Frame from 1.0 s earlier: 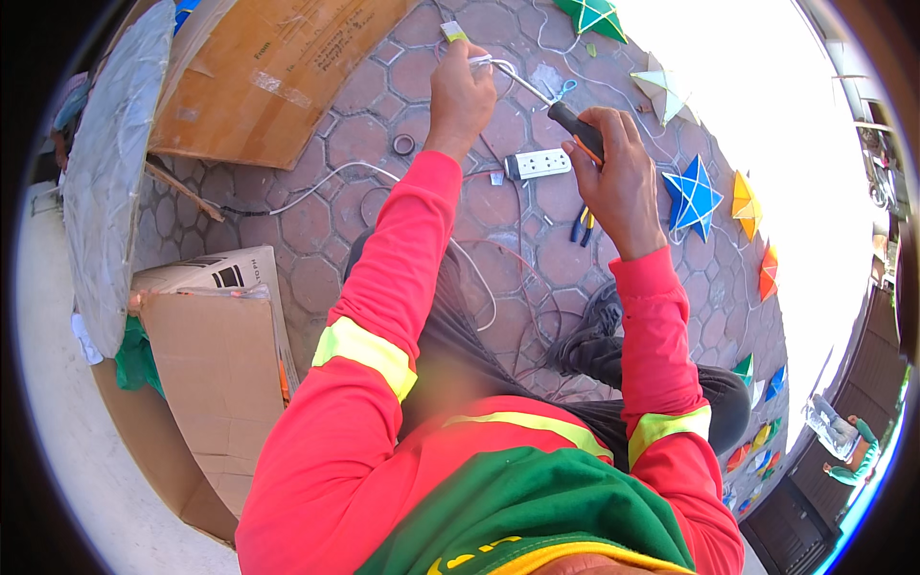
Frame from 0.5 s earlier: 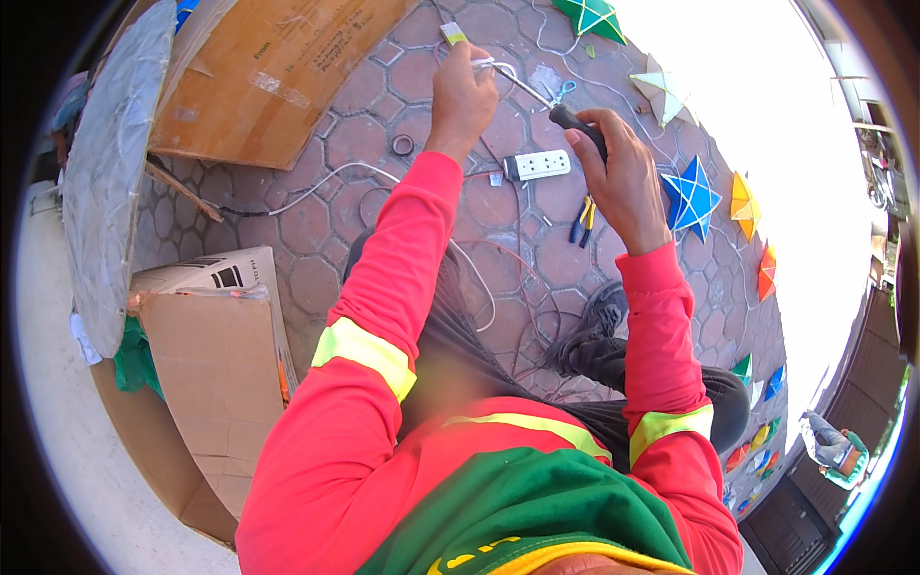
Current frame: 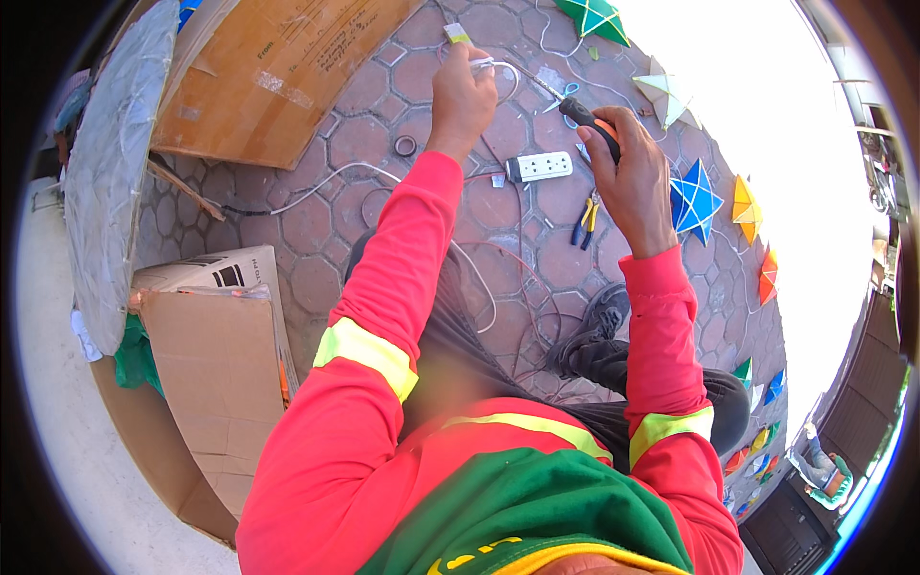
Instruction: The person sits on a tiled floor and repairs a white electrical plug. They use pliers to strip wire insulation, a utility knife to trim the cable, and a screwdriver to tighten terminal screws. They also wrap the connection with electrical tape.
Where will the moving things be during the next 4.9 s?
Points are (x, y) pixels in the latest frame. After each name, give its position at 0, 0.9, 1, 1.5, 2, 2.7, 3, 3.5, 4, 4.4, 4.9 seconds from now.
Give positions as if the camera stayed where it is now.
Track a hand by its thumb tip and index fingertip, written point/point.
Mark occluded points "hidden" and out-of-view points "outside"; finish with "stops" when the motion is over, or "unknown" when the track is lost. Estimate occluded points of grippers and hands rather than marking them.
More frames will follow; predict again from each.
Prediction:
right hand: (576, 133)/(592, 118) (580, 139)/(580, 132) (580, 137)/(579, 131) (570, 137)/(583, 124) (569, 139)/(583, 125) (568, 139)/(583, 125) (569, 138)/(583, 124) (567, 143)/(579, 120) (583, 140)/(571, 115) (588, 146)/(571, 116) (570, 142)/(580, 120)

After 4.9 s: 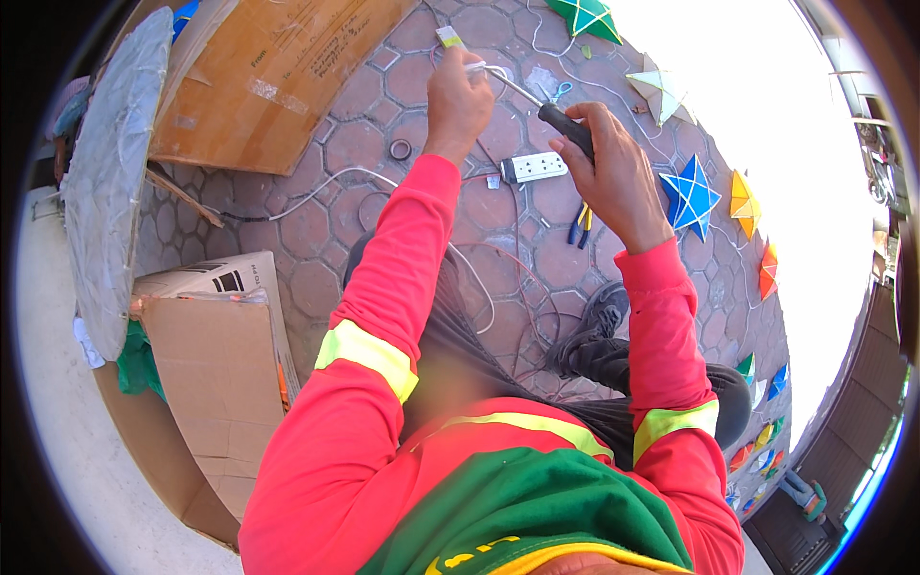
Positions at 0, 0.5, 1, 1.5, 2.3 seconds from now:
white electrical plug with cable: (473, 66) (471, 66) (471, 64) (476, 69) (542, 84)
left hand: (484, 70)/(475, 62) (482, 68)/(474, 62) (483, 65)/(474, 60) (491, 74)/(483, 66) (541, 105)/(547, 75)
right hand: (559, 141)/(569, 118) (563, 142)/(560, 112) (566, 142)/(561, 112) (570, 134)/(565, 101) (568, 117)/(554, 116)

